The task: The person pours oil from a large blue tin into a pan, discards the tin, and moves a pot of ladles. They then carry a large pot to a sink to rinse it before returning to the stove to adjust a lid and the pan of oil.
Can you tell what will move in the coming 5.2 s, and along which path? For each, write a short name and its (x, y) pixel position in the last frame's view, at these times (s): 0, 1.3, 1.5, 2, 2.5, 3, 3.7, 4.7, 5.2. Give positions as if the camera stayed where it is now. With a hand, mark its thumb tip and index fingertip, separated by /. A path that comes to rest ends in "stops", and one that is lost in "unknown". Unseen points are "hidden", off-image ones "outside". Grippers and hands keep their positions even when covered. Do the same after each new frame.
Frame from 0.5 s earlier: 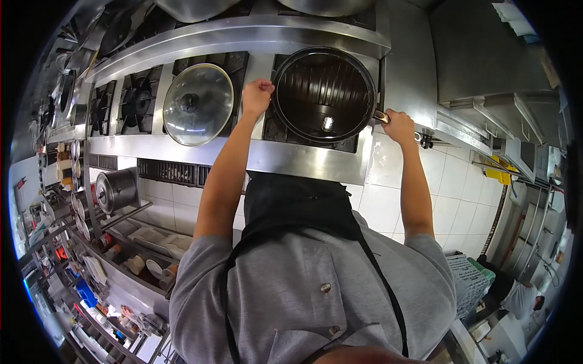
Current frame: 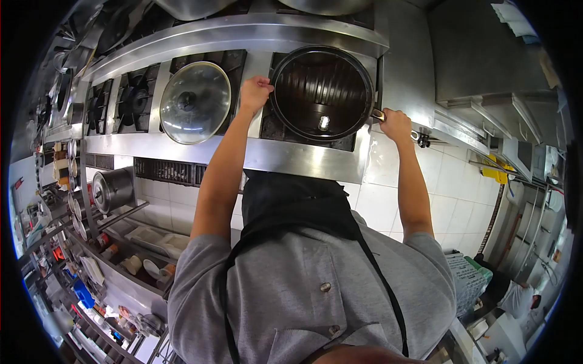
left hand: (271, 85)/(269, 79) (187, 172)/(190, 163) (189, 204)/(191, 201) (176, 234)/(179, 232) (153, 207)/(155, 205) (151, 208)/(154, 207) (113, 185)/(114, 184) (120, 184)/(122, 185) (122, 174)/(125, 174)
right hand: (382, 117)/(385, 113) (396, 120)/(402, 107) (352, 111)/(357, 94) (194, 162)/(196, 145) (151, 148)/(153, 135) (108, 159)/(108, 150) (98, 162)/(101, 152) (97, 156)/(98, 148) (113, 155)/(116, 152)

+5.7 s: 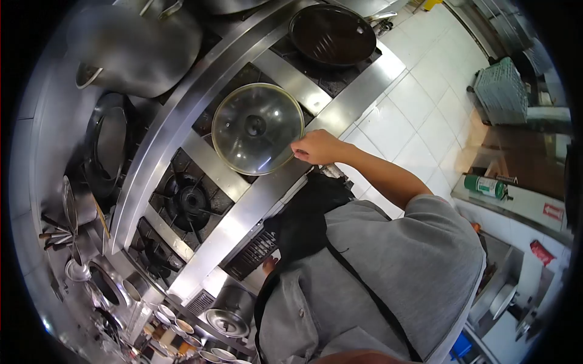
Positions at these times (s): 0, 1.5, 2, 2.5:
left hand: (270, 255)/(270, 253) (307, 79)/(302, 81) (303, 54)/(297, 57) (302, 60)/(298, 60)
right hand: (298, 154)/(301, 152) (381, 21)/(374, 14) (371, 25)/(366, 22) (369, 22)/(367, 21)

